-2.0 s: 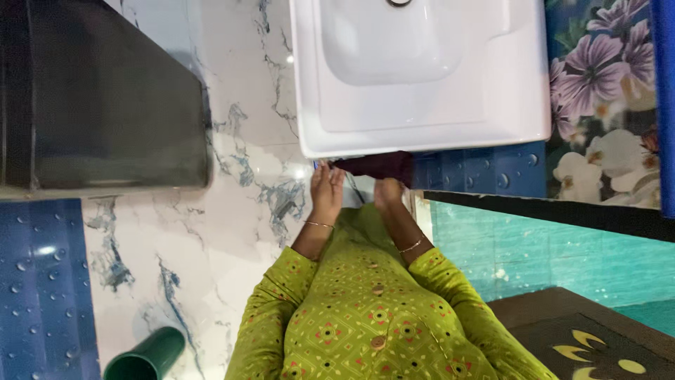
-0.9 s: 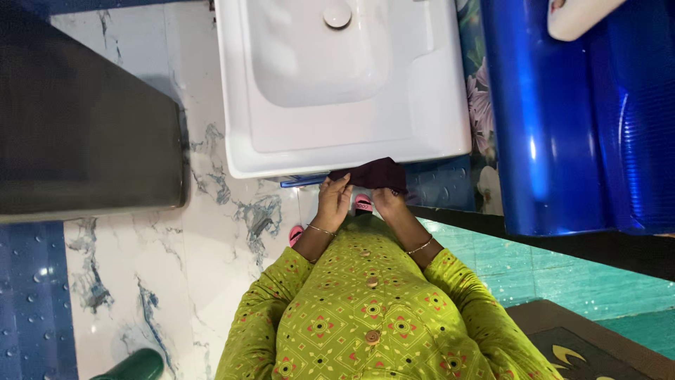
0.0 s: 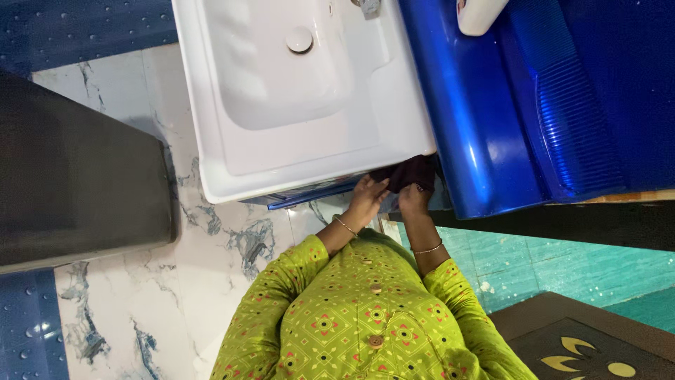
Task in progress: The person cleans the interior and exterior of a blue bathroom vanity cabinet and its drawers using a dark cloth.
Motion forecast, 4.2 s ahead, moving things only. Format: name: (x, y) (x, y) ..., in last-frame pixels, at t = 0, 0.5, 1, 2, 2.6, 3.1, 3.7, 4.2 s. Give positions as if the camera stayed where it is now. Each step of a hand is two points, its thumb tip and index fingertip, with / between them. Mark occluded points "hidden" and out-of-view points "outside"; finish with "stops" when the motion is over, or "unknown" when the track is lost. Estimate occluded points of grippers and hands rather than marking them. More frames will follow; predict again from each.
dark maroon cloth: (409, 173) (370, 179) (350, 188) (300, 197) (244, 207) (233, 205) (253, 210) (249, 180)
left hand: (384, 182)/(377, 176) (336, 186)/(325, 178) (298, 194)/(291, 194) (245, 203)/(254, 199) (208, 200)/(218, 198) (217, 202)/(222, 199) (226, 221)/(237, 215) (227, 202)/(225, 187)
right hand: (422, 166)/(415, 158) (374, 172)/(366, 167) (362, 177)/(352, 177) (303, 185)/(297, 184) (242, 196)/(245, 202) (227, 199)/(227, 202) (266, 201)/(267, 198) (265, 186)/(268, 172)

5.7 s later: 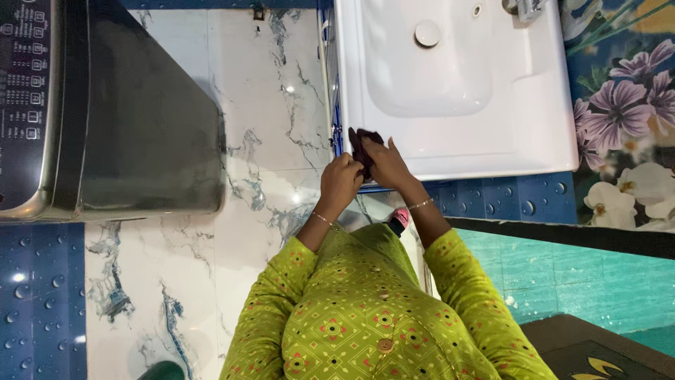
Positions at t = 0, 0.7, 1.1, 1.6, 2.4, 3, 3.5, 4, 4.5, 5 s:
dark maroon cloth: (365, 148) (367, 181) (390, 187) (428, 227) (430, 240) (408, 222) (415, 197) (394, 184) (394, 184) (391, 189)
left hand: (360, 176)/(361, 168) (349, 201)/(352, 193) (372, 211)/(374, 198) (413, 246)/(412, 236) (405, 258)/(396, 245) (372, 237)/(370, 226) (374, 209)/(372, 204) (363, 192)/(361, 191) (363, 186)/(360, 181) (366, 184)/(363, 184)
right hand: (371, 162)/(362, 139) (371, 191)/(371, 176) (398, 193)/(395, 185) (432, 225)/(430, 215) (441, 240)/(441, 232) (422, 224)/(426, 215) (416, 205)/(434, 194) (397, 178)/(397, 170) (390, 177)/(416, 178) (382, 177)/(409, 181)

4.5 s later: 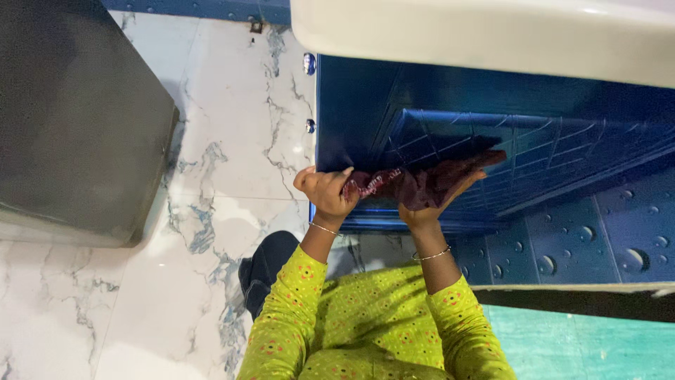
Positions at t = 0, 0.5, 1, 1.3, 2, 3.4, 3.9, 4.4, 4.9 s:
dark maroon cloth: (424, 185) (419, 188) (423, 188) (434, 170) (430, 177) (456, 179) (404, 162) (389, 172) (373, 197)
left hand: (357, 179)/(351, 169) (364, 177)/(359, 176) (354, 175)/(349, 175) (348, 176)/(350, 167) (357, 179)/(353, 180) (362, 179)/(360, 181) (361, 185)/(353, 190) (365, 196)/(349, 200) (360, 213)/(345, 209)
right hand: (413, 178)/(471, 177) (399, 169)/(463, 165) (395, 177)/(470, 177) (405, 160)/(495, 166) (430, 169)/(506, 164) (436, 160)/(529, 156) (395, 135)/(432, 122) (392, 153)/(413, 141) (371, 186)/(378, 176)

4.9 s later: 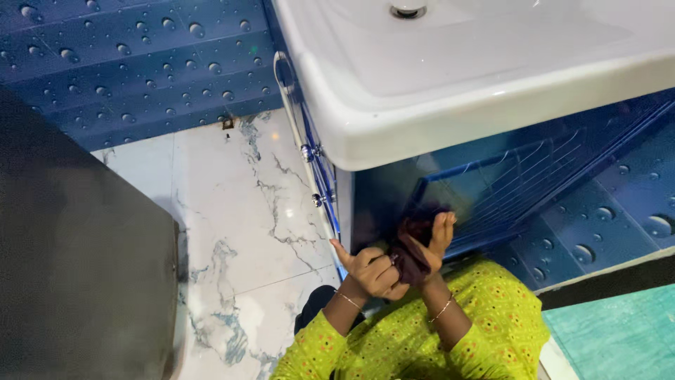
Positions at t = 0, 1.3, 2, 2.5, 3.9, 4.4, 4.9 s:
dark maroon cloth: (411, 251) (505, 186) (450, 202) (588, 160) (572, 166) (540, 204) (560, 191)
left hand: (408, 272)/(391, 273) (464, 217)/(466, 215) (456, 231)/(451, 236) (530, 206)/(535, 204) (531, 201)/(539, 201) (497, 234)/(505, 227) (499, 225)/(509, 222)
right hand: (403, 241)/(405, 229) (507, 195)/(514, 146) (451, 186)/(473, 155) (566, 139)/(625, 120) (544, 148)/(609, 131) (497, 205)/(537, 179) (528, 185)/(570, 162)

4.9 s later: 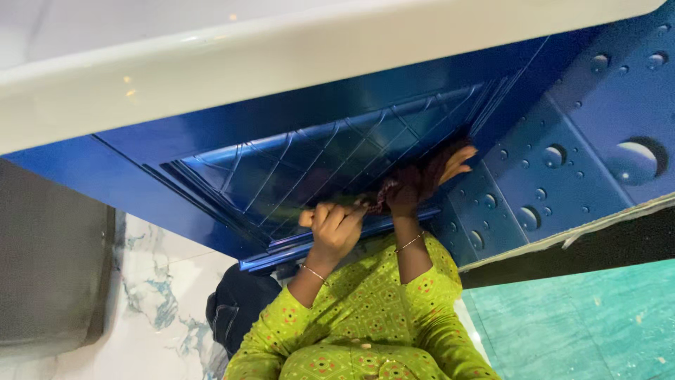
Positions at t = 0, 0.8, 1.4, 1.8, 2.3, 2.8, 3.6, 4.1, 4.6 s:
dark maroon cloth: (420, 177) (300, 222) (349, 212) (269, 244) (395, 209) (365, 216) (252, 233) (242, 206) (231, 220)
left hand: (357, 211)/(362, 209) (297, 234)/(293, 240) (307, 241)/(311, 239) (265, 262)/(263, 260) (357, 240)/(362, 227) (312, 244)/(316, 234) (227, 253)/(223, 250) (213, 241)/(208, 246) (202, 241)/(196, 249)
right hand: (391, 169)/(435, 145) (311, 206)/(315, 185) (333, 210)/(345, 193) (273, 244)/(270, 227) (378, 200)/(397, 187) (345, 205)/(368, 194) (243, 224)/(266, 201) (225, 192)/(242, 160) (228, 196)/(231, 184)

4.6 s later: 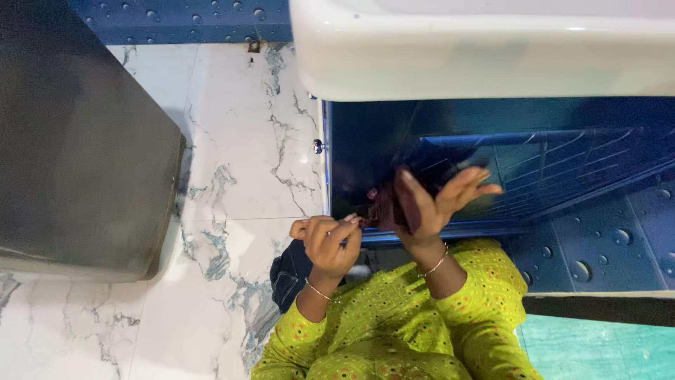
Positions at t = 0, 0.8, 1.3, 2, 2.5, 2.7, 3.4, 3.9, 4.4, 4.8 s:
dark maroon cloth: (394, 205) (492, 180) (469, 183) (422, 137) (607, 121) (602, 119) (605, 113) outside outside outside
left hand: (355, 218)/(355, 225) (404, 183)/(409, 191) (419, 205)/(427, 184) (382, 200)/(373, 170) (516, 168)/(535, 132) (503, 173)/(518, 144) (520, 164)/(533, 140) outside (636, 185)/(666, 160) outside
right hand: (396, 180)/(404, 169) (487, 152)/(514, 154) (459, 167)/(487, 182) (384, 161)/(407, 143) (548, 132)/(621, 112) (546, 129)/(610, 113) (538, 132)/(591, 109) (659, 130)/outside (630, 154)/outside outside

